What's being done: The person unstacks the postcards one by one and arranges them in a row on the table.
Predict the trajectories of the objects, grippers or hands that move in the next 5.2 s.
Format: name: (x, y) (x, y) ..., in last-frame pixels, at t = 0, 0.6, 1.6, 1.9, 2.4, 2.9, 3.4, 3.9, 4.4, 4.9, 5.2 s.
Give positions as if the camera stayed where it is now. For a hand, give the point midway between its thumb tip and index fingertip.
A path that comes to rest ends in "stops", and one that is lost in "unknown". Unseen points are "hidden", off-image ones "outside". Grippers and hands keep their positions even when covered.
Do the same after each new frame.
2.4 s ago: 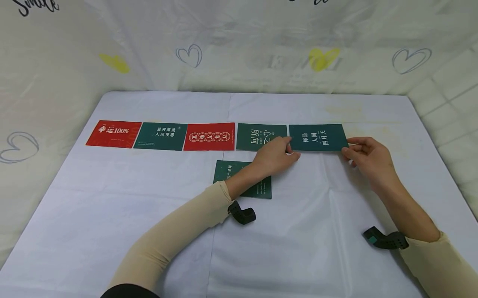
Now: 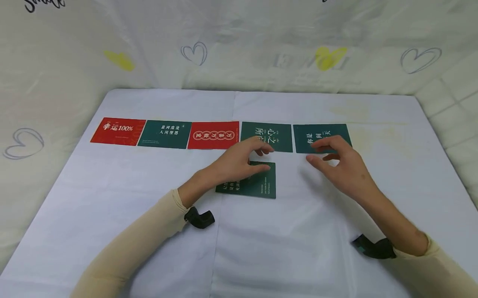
green postcard with small text and planet drawing: (246, 180) (246, 180) (246, 181) (246, 181) (248, 179) (256, 171) (263, 155) (273, 146) (277, 147) (281, 145) (284, 143)
left hand: (277, 161) (262, 171) (252, 181) (251, 182) (253, 180) (254, 172) (260, 158) (271, 152) (276, 153) (279, 151) (283, 150)
right hand: (316, 153) (286, 172) (270, 185) (270, 187) (274, 184) (285, 174) (297, 154) (309, 150) (312, 153) (316, 149) (319, 147)

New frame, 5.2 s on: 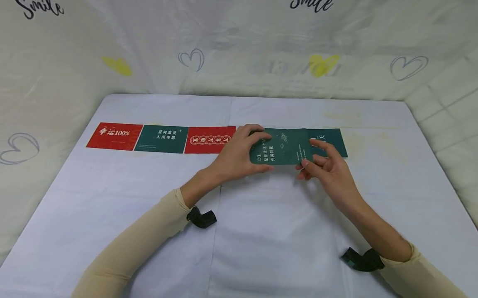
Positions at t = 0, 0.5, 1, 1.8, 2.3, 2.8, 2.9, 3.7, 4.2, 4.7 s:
green postcard with small text and planet drawing: (280, 147) (288, 146) (295, 144) (311, 140) (322, 140) (331, 140) (333, 139) (347, 137) (357, 137) (364, 138)
left hand: (279, 153) (284, 153) (283, 151) (293, 145) (300, 144) (309, 144) (311, 144) (325, 143) (335, 144) (343, 144)
right hand: (313, 150) (322, 148) (330, 147) (347, 147) (358, 146) (368, 145) (370, 145) (386, 146) (398, 147) (405, 146)

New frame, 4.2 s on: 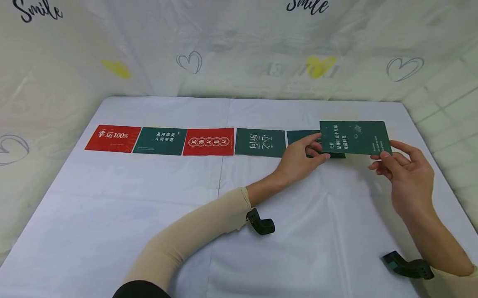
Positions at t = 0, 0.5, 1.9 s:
green postcard with small text and planet drawing: (355, 137) (361, 139) (376, 143)
left hand: (333, 144) (340, 144) (361, 148)
right hand: (395, 147) (402, 147) (411, 149)

